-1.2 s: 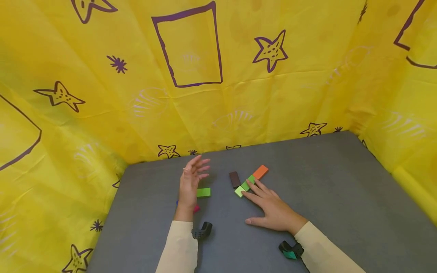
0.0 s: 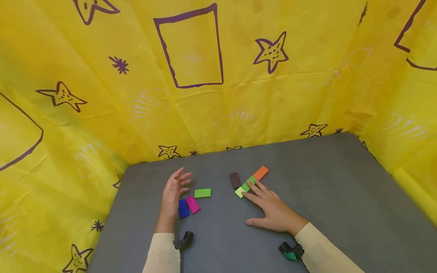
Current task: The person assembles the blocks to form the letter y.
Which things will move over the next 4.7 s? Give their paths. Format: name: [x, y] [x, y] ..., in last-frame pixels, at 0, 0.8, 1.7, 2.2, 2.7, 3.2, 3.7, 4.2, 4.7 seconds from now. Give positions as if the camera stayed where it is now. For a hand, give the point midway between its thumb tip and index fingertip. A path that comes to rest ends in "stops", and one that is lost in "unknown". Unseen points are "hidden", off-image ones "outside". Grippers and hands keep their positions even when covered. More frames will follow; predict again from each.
green block: [203, 193] [202, 191] [204, 191] [202, 190] [197, 185] [195, 183] [196, 181] [203, 177] [214, 171]
left hand: [177, 175] [199, 187] [204, 190] [202, 190] [196, 185] [194, 184] [194, 181] [201, 178] [212, 172]

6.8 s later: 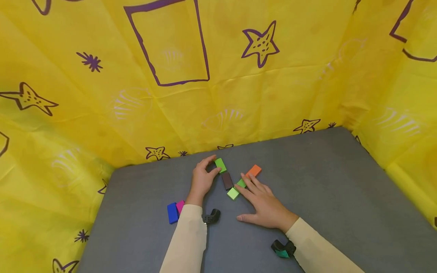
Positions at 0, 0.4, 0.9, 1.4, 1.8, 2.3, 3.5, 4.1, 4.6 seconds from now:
left hand: [215, 162] [217, 163] [217, 164] [215, 160] [205, 159] [179, 159] [156, 185] [161, 199] [162, 207]

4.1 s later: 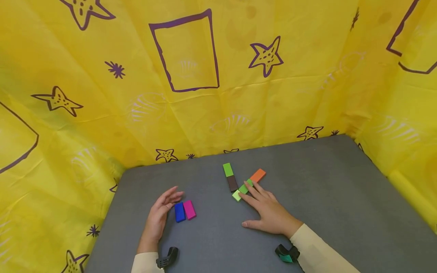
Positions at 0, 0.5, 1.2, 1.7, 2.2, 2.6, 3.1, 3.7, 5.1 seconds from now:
blue block: [180, 212] [179, 213] [177, 220] [176, 223] [172, 215] [167, 208] [173, 206] [183, 202] [221, 204]
left hand: [170, 197] [171, 205] [172, 214] [178, 222] [172, 215] [166, 208] [173, 205] [184, 202] [223, 203]

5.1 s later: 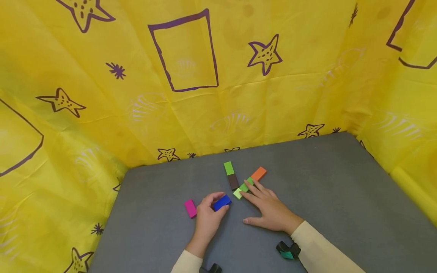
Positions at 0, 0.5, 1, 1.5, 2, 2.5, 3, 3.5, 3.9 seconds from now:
left hand: [224, 201] [221, 203] [222, 205] [224, 206] [225, 206] [225, 206] [224, 205] [217, 197] [201, 191]

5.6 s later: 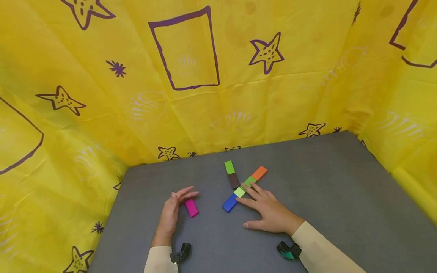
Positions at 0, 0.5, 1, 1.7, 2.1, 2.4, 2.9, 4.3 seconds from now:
magenta block: [192, 208] [191, 210] [188, 211] [187, 207] [188, 205] [192, 206] [205, 210] [216, 216]
left hand: [180, 192] [185, 203] [187, 211] [187, 209] [187, 207] [192, 207] [205, 211] [208, 218]

